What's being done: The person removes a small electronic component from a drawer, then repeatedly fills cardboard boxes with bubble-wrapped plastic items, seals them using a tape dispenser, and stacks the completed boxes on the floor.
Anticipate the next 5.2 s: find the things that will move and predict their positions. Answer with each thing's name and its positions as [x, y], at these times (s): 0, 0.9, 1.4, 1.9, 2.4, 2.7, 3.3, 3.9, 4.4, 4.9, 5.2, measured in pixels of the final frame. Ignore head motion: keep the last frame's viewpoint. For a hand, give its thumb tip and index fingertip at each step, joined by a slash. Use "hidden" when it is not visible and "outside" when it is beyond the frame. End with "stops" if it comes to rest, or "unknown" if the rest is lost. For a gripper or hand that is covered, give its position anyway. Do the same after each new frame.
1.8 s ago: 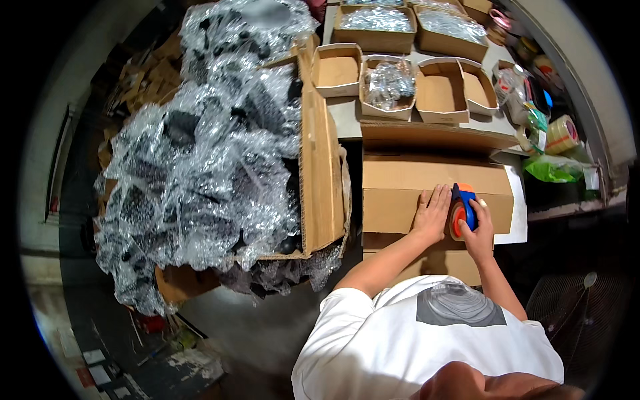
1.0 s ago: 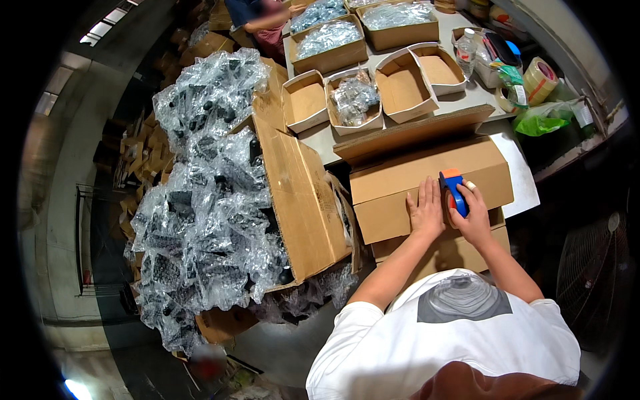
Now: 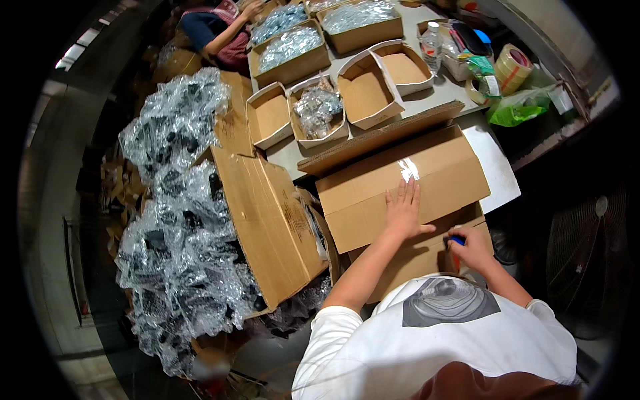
blue and orange tape dispenser: [456, 250] [434, 216] [434, 216] [434, 216] [434, 216] [434, 216] [426, 208] [370, 220] [376, 224] [391, 216] [413, 207]
brown cardboard box: [403, 188] [383, 200] [385, 224] [386, 225] [399, 218] [402, 215] [412, 204] [408, 214] [410, 212] [416, 208] [421, 206]
left hand: [425, 228]/[415, 183] [374, 222]/[382, 222] [368, 257]/[387, 256] [369, 257]/[382, 256] [374, 221]/[370, 223] [376, 215]/[374, 218] [379, 218]/[372, 224] [344, 224]/[355, 221] [357, 218]/[364, 217] [358, 220]/[354, 225] [373, 218]/[365, 217]
right hand: [450, 241]/[450, 230] [345, 177]/[342, 162] [339, 206]/[334, 199] [348, 202]/[351, 201] [352, 205]/[361, 198] [333, 200]/[348, 195] [422, 233]/[421, 211] [395, 224]/[376, 208] [411, 221]/[381, 211] [418, 216]/[394, 208] [438, 210]/[416, 204]

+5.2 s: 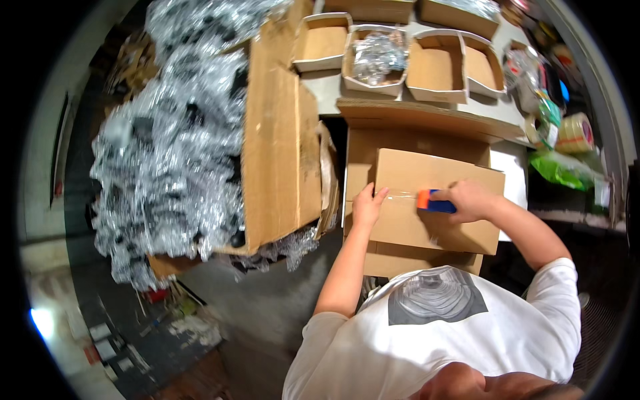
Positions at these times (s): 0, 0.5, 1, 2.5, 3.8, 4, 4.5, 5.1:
blue and orange tape dispenser: [436, 201] [486, 211] [486, 211] [486, 211] [486, 211] [486, 211] [504, 214] [480, 212]
brown cardboard box: [436, 202] [427, 215] [442, 215] [423, 219] [423, 231] stops
left hand: [385, 190]/[376, 184] [385, 162]/[367, 179] [462, 168]/[458, 175] [449, 178]/[444, 175] [454, 191]/[448, 191] [455, 203]/[451, 202] [453, 204]/[449, 204] [458, 239]/[446, 221]
right hand: [456, 216]/[437, 198] [505, 233]/[520, 223] [461, 231]/[483, 222] [443, 226]/[445, 206] [460, 243]/[457, 242] [480, 228]/[476, 226] [490, 218]/[497, 213] [463, 211]/[473, 208]

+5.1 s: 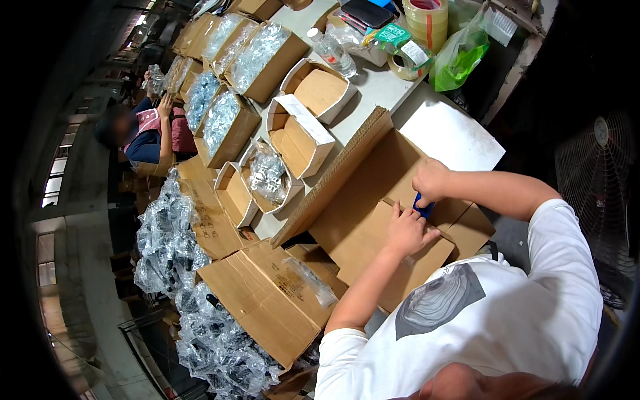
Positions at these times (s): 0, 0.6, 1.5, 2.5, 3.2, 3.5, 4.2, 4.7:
blue and orange tape dispenser: [422, 206] [440, 184] stops
brown cardboard box: [412, 252] [395, 249] [407, 331] [470, 387] [469, 382] [469, 382] hidden hidden
bubble-wrapped black plastic part: hidden hidden hidden hidden hidden hidden [260, 354] [233, 329]
left hand: [437, 232]/[420, 224] [397, 274]/[375, 262] [405, 361]/[398, 350] [468, 353]/[473, 350] [468, 353]/[471, 349] [461, 348]/[459, 346] [252, 376]/[242, 376] [243, 393]/[244, 389]
right hand: [422, 206]/[430, 191] [441, 206]/[439, 191] [400, 305]/[399, 298] [461, 387]/[449, 382] [440, 341]/[437, 335] [417, 331]/[414, 324] [412, 288]/[410, 281] [235, 327]/[220, 319]

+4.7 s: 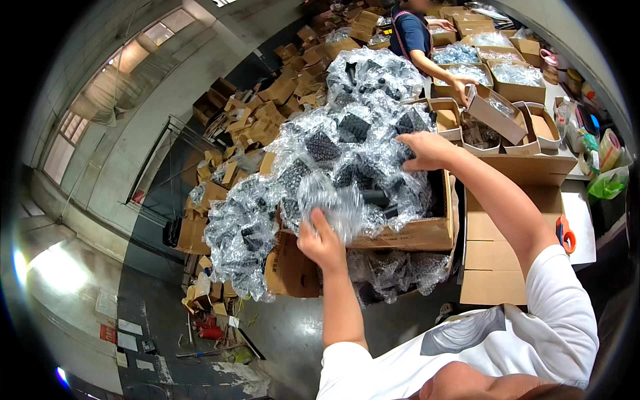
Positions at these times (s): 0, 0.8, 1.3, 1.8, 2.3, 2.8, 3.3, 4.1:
bubble-wrapped black plastic part: [330, 207] [495, 216] [492, 221] [492, 221] [492, 221] hidden hidden hidden
bubble-wrapped black plastic part: [402, 155] [515, 217] [513, 217] [511, 218] [509, 218] [509, 218] hidden hidden
bubble-wrapped black plastic part: [411, 122] [411, 122] [411, 122] [437, 118] [522, 242] [512, 252] [526, 200] [508, 201]
bubble-wrapped black plastic part: hidden hidden [313, 165] [304, 165] [340, 140] [513, 190] [502, 194] [499, 195]
left hand: [323, 208]/[324, 207] [498, 233]/[497, 218] [424, 186]/[418, 168] [325, 147]/[313, 140] [332, 173]/[338, 161] [489, 193]/[489, 184] [502, 206]/[504, 201] [500, 214]/[486, 197]
right hand: [410, 154]/[406, 138] [523, 217]/[523, 205] [451, 144]/[449, 132] [440, 115]/[434, 105] [530, 260]/[526, 255] [518, 256]/[518, 247] [532, 202]/[530, 199] [510, 202]/[514, 203]

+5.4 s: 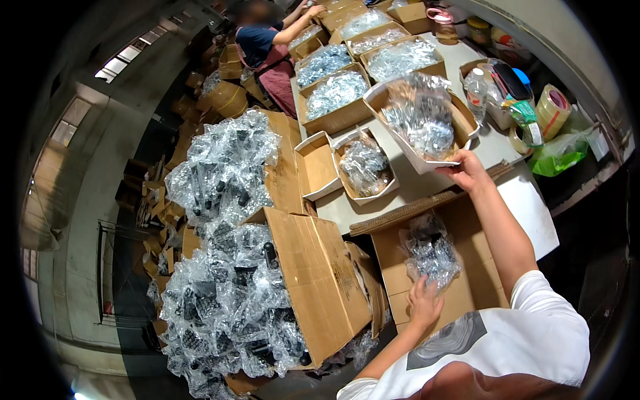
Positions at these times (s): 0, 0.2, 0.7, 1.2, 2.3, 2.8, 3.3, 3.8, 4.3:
blue and orange tape dispenser: [511, 248] [511, 248] [511, 248] [511, 248] [511, 248] [511, 248] [511, 244] [539, 223] [544, 227]
white cardboard tray: [421, 120] [454, 145] [487, 238] [475, 227] [516, 200] [414, 135] [411, 147] stops
clear bags of small parts: [420, 118] [464, 143] [491, 239] hidden [472, 245] stops
left hand: [443, 298]/[436, 281] [455, 312]/[456, 298] [436, 248]/[418, 233] [462, 257]/[453, 232] [456, 325]/[465, 313] [464, 327]/[474, 318] [462, 287]/[457, 285] [446, 335]/[455, 324] [446, 299]/[439, 298]
right hand: [454, 156]/[444, 151] [507, 191]/[497, 184] [510, 290]/[505, 269] [476, 270]/[497, 254] [555, 237]/[562, 219] [431, 133]/[446, 132] [502, 261]/[498, 247] [528, 230]/[525, 221] [472, 215]/[465, 201]

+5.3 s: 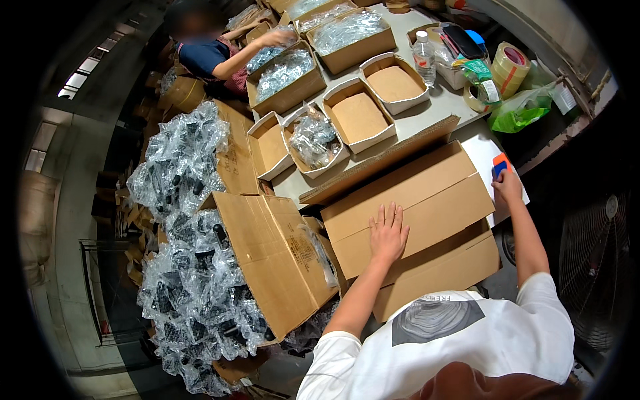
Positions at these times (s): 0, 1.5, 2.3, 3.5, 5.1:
blue and orange tape dispenser: [501, 169] [413, 232] [420, 230] [425, 238] [409, 233]
left hand: [408, 227]/[399, 207] [405, 229]/[412, 226] [389, 194]/[393, 200] [396, 177]/[390, 179] [413, 271]/[404, 231]
right hand: [495, 189]/[502, 182] [433, 247]/[431, 253] [430, 250]/[433, 241] [428, 267]/[433, 243] [419, 230]/[420, 208]

